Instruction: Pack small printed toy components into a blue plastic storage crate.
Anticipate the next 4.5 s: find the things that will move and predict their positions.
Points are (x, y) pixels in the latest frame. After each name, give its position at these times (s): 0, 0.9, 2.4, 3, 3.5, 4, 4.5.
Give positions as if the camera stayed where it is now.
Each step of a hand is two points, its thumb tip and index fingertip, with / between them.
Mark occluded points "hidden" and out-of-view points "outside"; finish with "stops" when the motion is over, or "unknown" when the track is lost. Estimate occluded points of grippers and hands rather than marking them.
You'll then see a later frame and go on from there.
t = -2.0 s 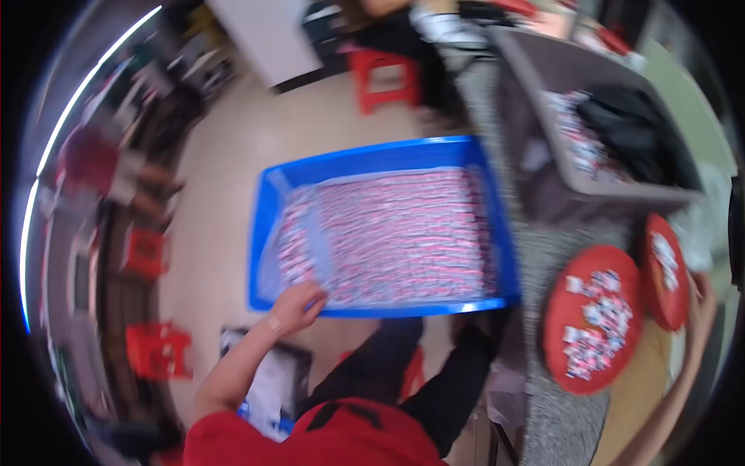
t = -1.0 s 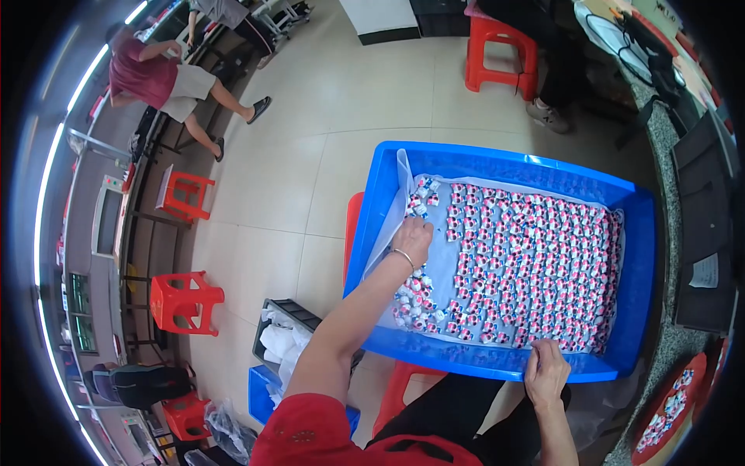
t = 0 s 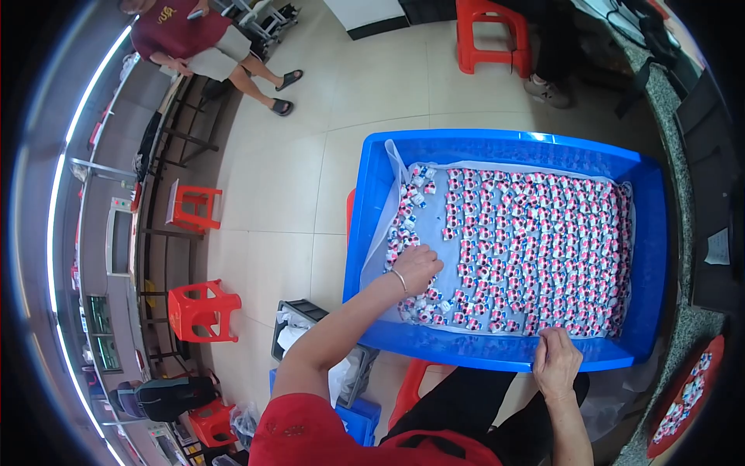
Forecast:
left hand: (426, 276)/(434, 271) (446, 254)/(446, 238) (424, 285)/(431, 282) (434, 276)/(443, 273) (442, 262)/(448, 258) (435, 287)/(441, 283) (448, 305)/(451, 294)

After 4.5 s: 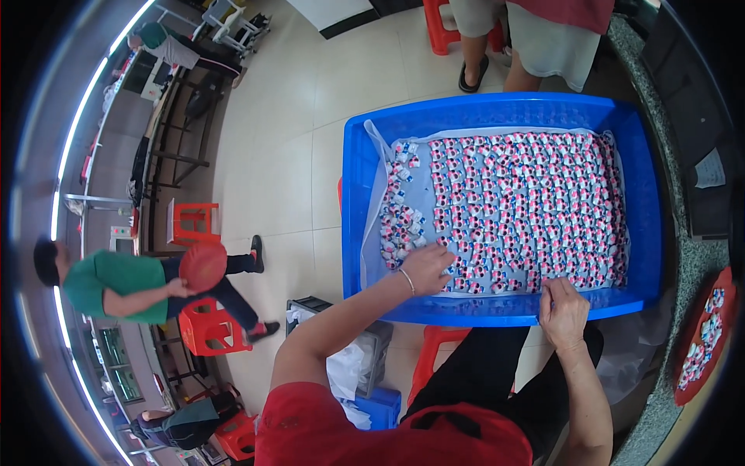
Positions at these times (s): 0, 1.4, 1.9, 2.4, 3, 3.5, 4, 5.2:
small pink and white toy piece: hidden hidden hidden (436, 265) (443, 249) (441, 251) (441, 251) hidden
left hand: (447, 274)/(449, 262) (442, 256)/(440, 246) (444, 277)/(453, 274) (441, 274)/(440, 264) (441, 272)/(439, 263) (423, 281)/(428, 280) (434, 279)/(440, 276) (419, 173)/(415, 165)

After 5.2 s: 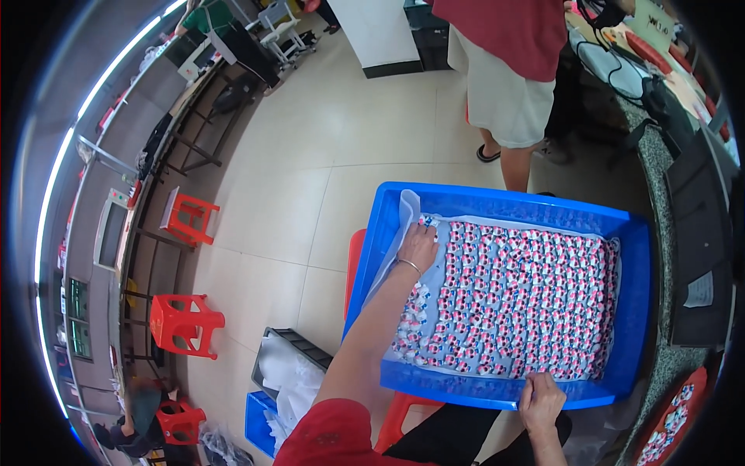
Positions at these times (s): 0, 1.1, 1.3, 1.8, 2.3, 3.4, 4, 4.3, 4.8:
handful of small printed toy components: (416, 298) (404, 296) (405, 295) (406, 294) (414, 296) (672, 427) hidden hidden hidden
left hand: (433, 246)/(431, 237) (394, 320)/(405, 280) (396, 324)/(402, 278) (411, 316)/(405, 275) (421, 315)/(417, 279) (650, 439)/(661, 432) (436, 263)/(439, 260) (430, 234)/(438, 227) (432, 236)/(434, 232)
right hand: (531, 382)/(531, 381) (416, 318)/(415, 280) (411, 310)/(411, 276) (404, 305)/(408, 286) (413, 285)/(410, 284) unknown

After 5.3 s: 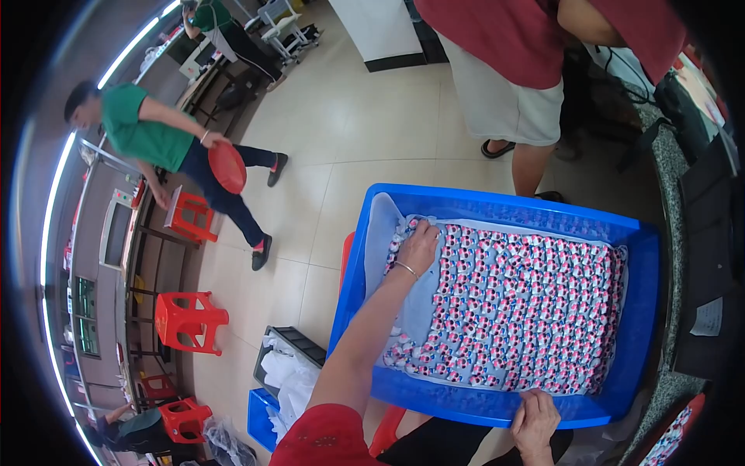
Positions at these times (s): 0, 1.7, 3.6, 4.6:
left hand: (435, 241)/(438, 232) (431, 243)/(432, 235) (416, 238)/(421, 231) (412, 267)/(424, 256)

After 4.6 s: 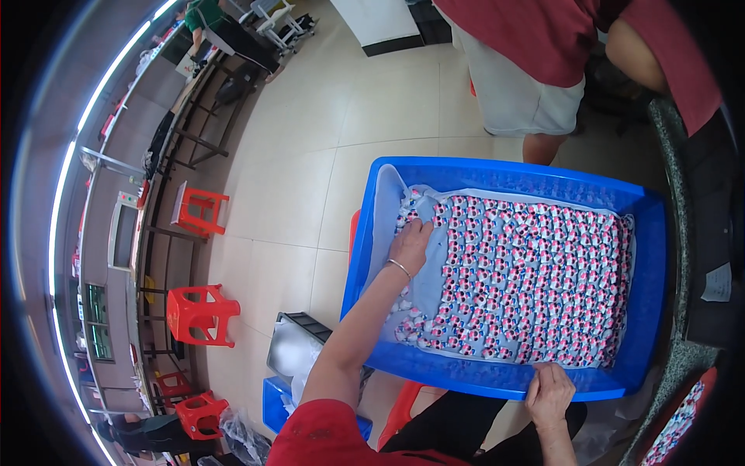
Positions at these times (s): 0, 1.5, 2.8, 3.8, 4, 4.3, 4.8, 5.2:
left hand: (419, 242)/(430, 230) (416, 223)/(417, 214) (424, 259)/(426, 250) (412, 238)/(414, 236) (411, 239)/(412, 235) (416, 251)/(418, 242) (423, 267)/(426, 253) (403, 261)/(410, 254)

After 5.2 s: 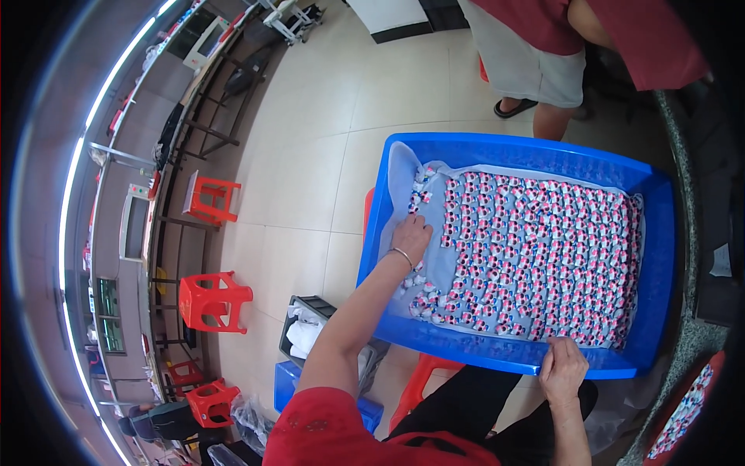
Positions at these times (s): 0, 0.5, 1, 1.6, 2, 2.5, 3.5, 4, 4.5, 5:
left hand: (419, 238)/(426, 232) (436, 272)/(444, 264) (447, 260)/(449, 252) (420, 240)/(426, 231) (442, 278)/(439, 265) (429, 286)/(433, 282) (444, 277)/(433, 268) (438, 298)/(437, 287) (437, 286)/(441, 268) (443, 313)/(453, 297)

